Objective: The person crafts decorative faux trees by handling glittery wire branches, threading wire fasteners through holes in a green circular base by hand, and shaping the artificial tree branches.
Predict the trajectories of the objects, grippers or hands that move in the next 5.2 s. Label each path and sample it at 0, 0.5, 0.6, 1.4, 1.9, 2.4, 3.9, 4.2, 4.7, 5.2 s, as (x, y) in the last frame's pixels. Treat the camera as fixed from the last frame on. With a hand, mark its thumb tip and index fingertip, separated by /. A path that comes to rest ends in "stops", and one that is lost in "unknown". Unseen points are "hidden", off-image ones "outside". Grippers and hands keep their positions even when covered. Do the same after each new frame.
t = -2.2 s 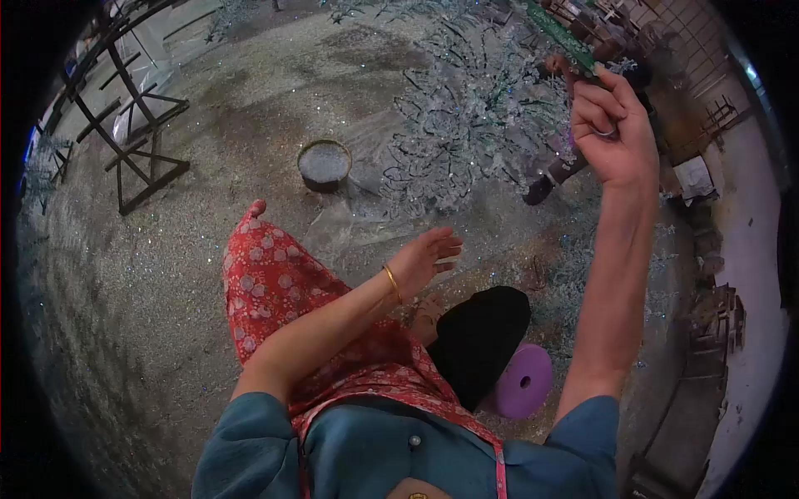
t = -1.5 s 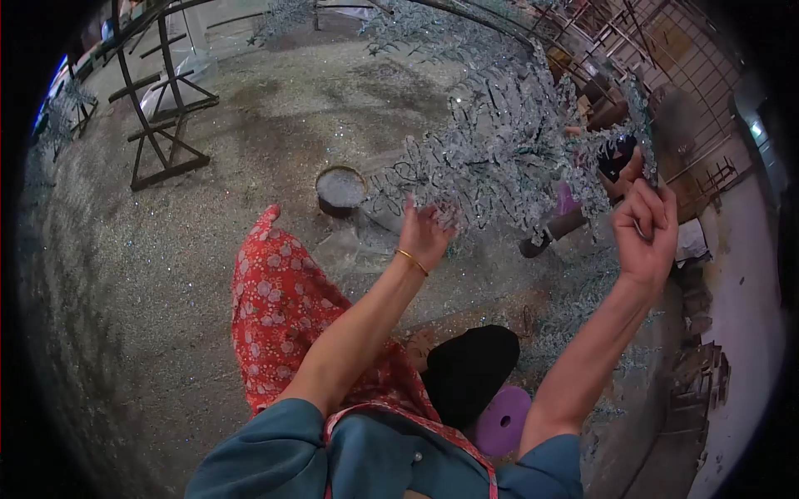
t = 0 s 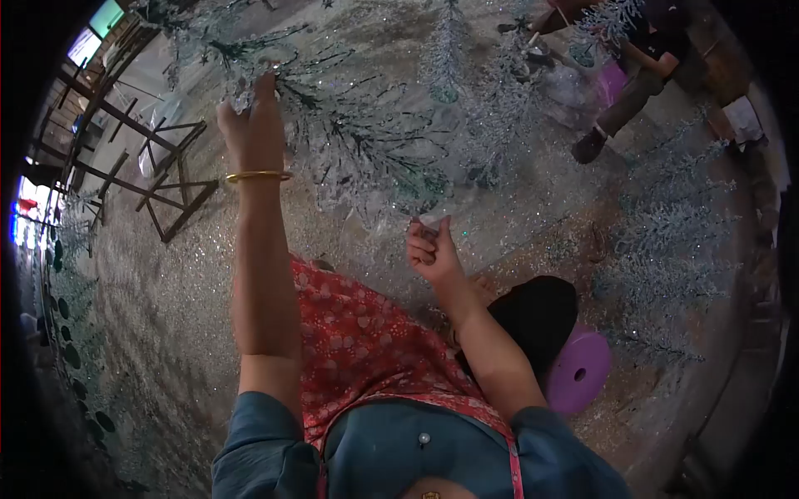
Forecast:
glittery faux tree with green round base: (325, 110) (300, 124) (300, 123) (291, 119) (300, 122) (300, 124) (295, 128) (298, 127) (323, 121) (320, 123)
small dark metal snips: (427, 230) (372, 216) (372, 216) (372, 218) (372, 219) hidden hidden hidden (375, 199) hidden
left hand: (253, 74)/(257, 87) (259, 94)/(246, 106) (256, 98)/(244, 110) (228, 117)/(234, 106) (215, 113)/(233, 122) (221, 114)/(231, 119) (216, 122)/(229, 136) (208, 129)/(227, 135) (220, 131)/(234, 119) (217, 131)/(230, 121)
right hand: (439, 216)/(418, 221) (364, 222)/(362, 221) (375, 219)/(374, 223) (368, 196)/(365, 201) (368, 191)/(362, 198) (346, 202)/(340, 197) (393, 206)/(393, 206) (416, 220)/(426, 212) (380, 166)/(375, 170) (389, 179)/(383, 188)

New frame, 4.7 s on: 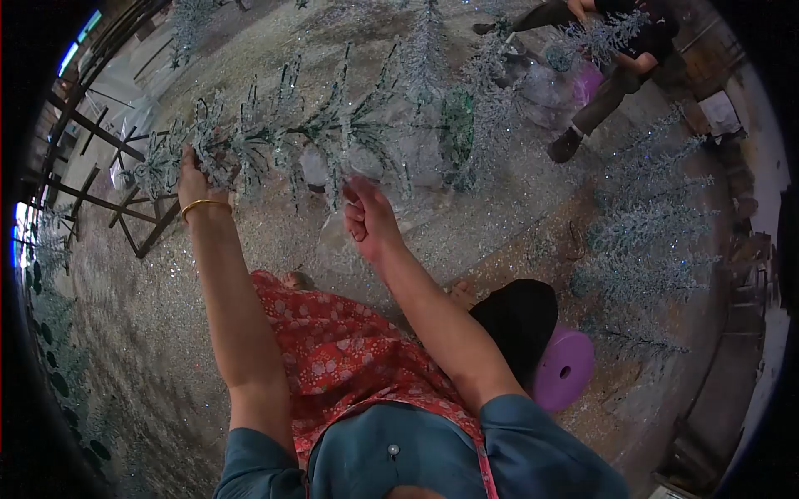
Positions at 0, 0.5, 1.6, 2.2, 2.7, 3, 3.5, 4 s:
glittery faux tree with green round base: (297, 131) (294, 133) (271, 119) (312, 126) (317, 130) (313, 128) (233, 154) (289, 162)
small dark metal snips: (355, 215) hidden (322, 213) (328, 228) (335, 244) (331, 250) (387, 217) (431, 192)
left hand: (189, 145)/(204, 131) (186, 146)/(199, 134) (180, 157)/(193, 142) (188, 157)/(209, 139) (192, 157)/(216, 138) (190, 155)/(214, 137) (194, 147)/(192, 155) (286, 165)/(272, 148)
right hand: (359, 180)/(353, 183) (368, 191)/(362, 200) (333, 164)/(324, 153) (338, 208)/(306, 162) (346, 202)/(320, 168) (340, 215)/(322, 176) (404, 196)/(399, 199) (419, 153)/(412, 154)

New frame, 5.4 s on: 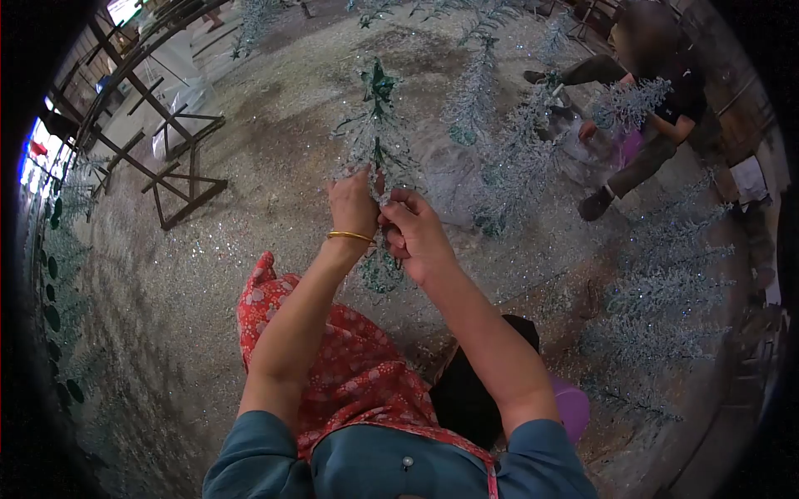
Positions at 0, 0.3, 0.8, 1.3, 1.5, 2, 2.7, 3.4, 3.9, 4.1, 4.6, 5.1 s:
glittery faux tree with green round base: (378, 168) (364, 170) (387, 183) (383, 178) (390, 184) (407, 175) (340, 180) (327, 175) (318, 180) (312, 176) (346, 171) (356, 84)
small dark metal snips: (395, 247) (458, 222) hidden hidden hidden hidden (484, 244) (449, 256) (429, 262) (436, 262) hidden hidden
left hand: (373, 193)/(371, 169) (360, 188)/(352, 177) (377, 207)/(364, 172) (370, 199)/(371, 193) (381, 206)/(382, 196) (395, 202)/(393, 200) (311, 154)/(302, 153) (278, 143)/(286, 136) (276, 150)/(280, 142) (275, 152)/(271, 153) (258, 155)/(272, 159) (293, 151)/(312, 134)
right hand: (390, 205)/(392, 199) (441, 189)/(434, 188) (431, 185)/(428, 184) (472, 174)/(482, 175) (428, 188)/(433, 182) (390, 202)/(392, 194) (478, 221)/(472, 211) (451, 223)/(446, 225) (430, 246)/(432, 255) (438, 248)/(439, 255) (518, 161)/(511, 183) outside

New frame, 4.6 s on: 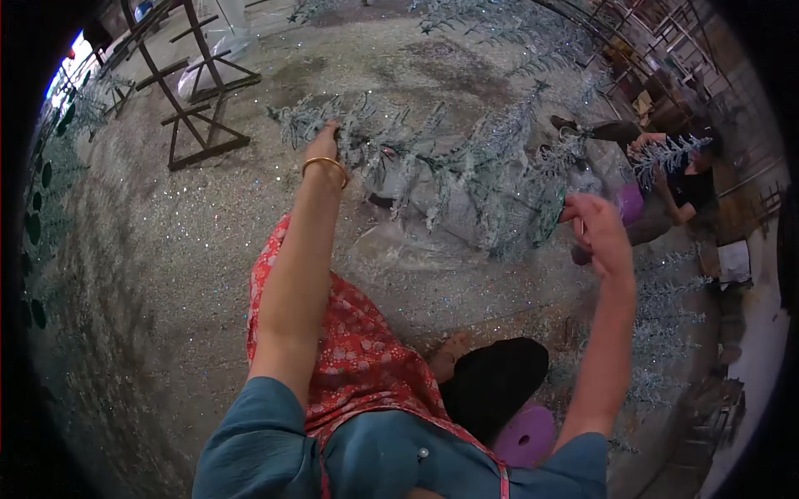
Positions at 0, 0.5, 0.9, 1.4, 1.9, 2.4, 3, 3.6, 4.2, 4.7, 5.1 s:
glittery faux tree with green round base: (431, 162) (475, 95) (462, 98) (470, 83) (492, 137) (506, 136) (479, 152) (491, 152) (488, 157) (467, 177) (462, 182)
small dark metal snips: hidden hidden hidden (613, 129) (571, 111) (567, 127) (536, 140) (546, 146) (540, 170) (518, 193) (513, 204)
left hand: (334, 119)/(343, 127) (368, 127)/(388, 118) (367, 132)/(383, 125) (392, 135)/(405, 126) (435, 209)/(453, 220) (502, 209)/(501, 193) (506, 278)/(500, 291) (491, 209)/(496, 211) (468, 185)/(476, 184) (465, 201)/(479, 197) (461, 199)/(476, 200)
right hand: (575, 197)/(564, 212) (655, 69)/(631, 74) (642, 86)/(620, 93) (619, 40)/(618, 55) (576, 51)/(575, 57) (576, 72)/(575, 79) (545, 88)/(546, 93) (555, 96)/(557, 102) (551, 112)/(553, 124) (526, 133)/(533, 148) (521, 148)/(526, 162)

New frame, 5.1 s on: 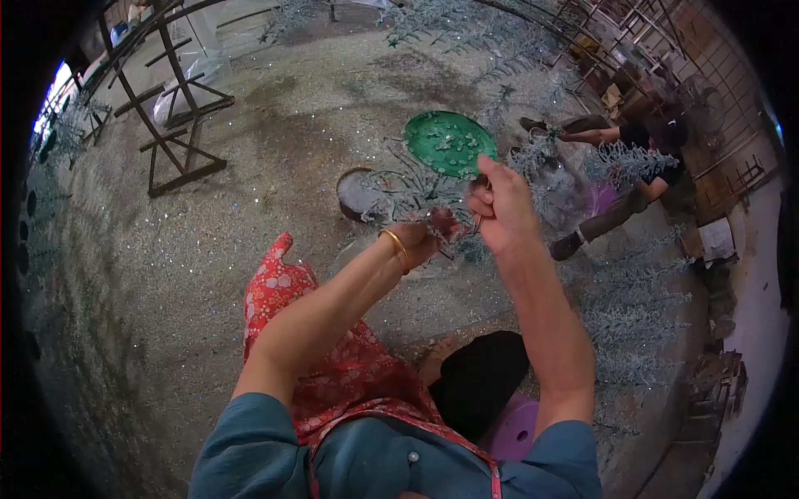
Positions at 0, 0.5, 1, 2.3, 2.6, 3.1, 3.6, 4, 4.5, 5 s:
glittery faux tree with green round base: (431, 193) (442, 199) (442, 200) (438, 205) (442, 206) (463, 207) (499, 221) (510, 213) (495, 215) (475, 202)
small dark metal snips: (479, 210) (488, 209) (487, 217) (487, 221) (494, 228) (521, 229) (556, 239) (566, 238) (545, 235) (533, 227)
left hand: (432, 209)/(446, 208) (431, 216)/(444, 220) (429, 207)/(441, 212) (427, 224)/(449, 230) (436, 230)/(450, 236) (363, 172)/(370, 182) (428, 226)/(432, 237) (464, 251)/(465, 260) (423, 229)/(424, 239) (424, 225)/(422, 222)
right hand: (483, 157)/(489, 170) (496, 159)/(501, 171) (495, 162)/(501, 174) (489, 175)/(496, 190) (500, 174)/(505, 187) (533, 179)/(536, 192) (573, 190)/(569, 195) (582, 193)/(581, 201) (568, 187)/(561, 189) (557, 173)/(551, 175)

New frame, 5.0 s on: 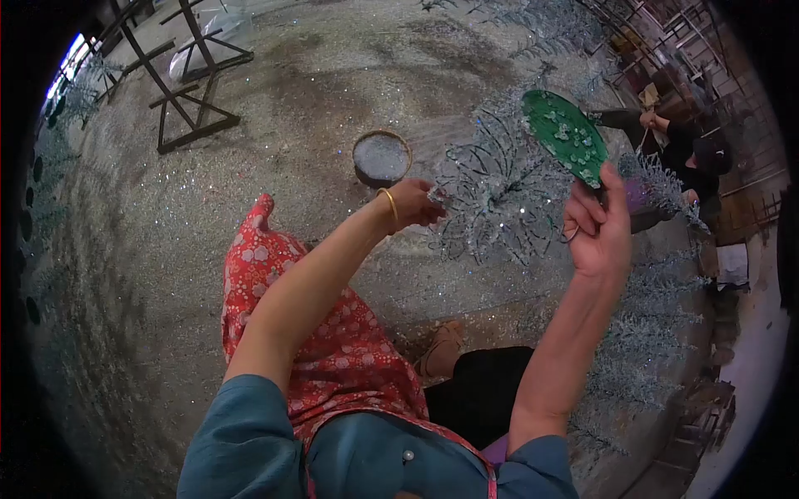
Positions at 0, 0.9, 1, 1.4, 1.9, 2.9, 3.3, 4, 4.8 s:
glittery faux tree with green round base: (506, 185) (529, 186) (527, 184) (520, 185) (527, 191) (531, 185) (501, 180) (524, 186) (516, 181)
small dark metal snips: (573, 227) (572, 214) (567, 210) (562, 212) (571, 213) (570, 203) (554, 207) (573, 203) (573, 203)
left hand: (443, 202)/(441, 198) (478, 205)/(488, 212) (499, 213)/(505, 217) (492, 205)/(491, 215) (457, 221)/(461, 236) (469, 241)/(475, 241) (468, 230)/(477, 230) (429, 212)/(435, 215) (445, 218)/(441, 196)
right hand: (611, 167)/(601, 168) (603, 165)/(598, 169) (599, 163)/(595, 170) (593, 163)/(588, 163) (602, 165)/(596, 163) (602, 157)/(598, 158) (589, 156)/(587, 159) (604, 157)/(600, 157) (607, 154)/(599, 150)

